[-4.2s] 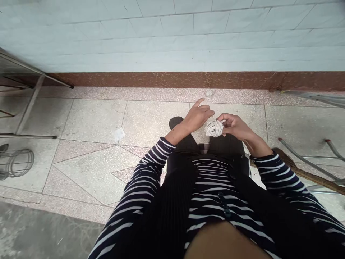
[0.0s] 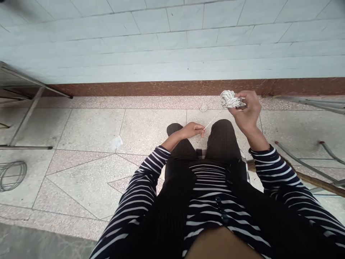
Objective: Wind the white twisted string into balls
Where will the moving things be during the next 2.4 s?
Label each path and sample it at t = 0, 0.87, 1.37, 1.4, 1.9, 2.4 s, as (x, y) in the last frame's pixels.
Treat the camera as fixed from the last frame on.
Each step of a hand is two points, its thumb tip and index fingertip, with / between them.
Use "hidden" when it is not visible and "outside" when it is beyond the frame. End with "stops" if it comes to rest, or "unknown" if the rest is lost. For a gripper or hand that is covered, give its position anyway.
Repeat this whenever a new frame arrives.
ball of white twisted string: (230, 100) (221, 83) (219, 90) (220, 84) (226, 63) (232, 67)
left hand: (206, 132)/(204, 135) (203, 112)/(200, 121) (204, 93)/(201, 102) (204, 91)/(202, 100) (205, 93)/(199, 105) (209, 107)/(204, 115)
right hand: (229, 105)/(232, 98) (221, 79)/(222, 75) unknown

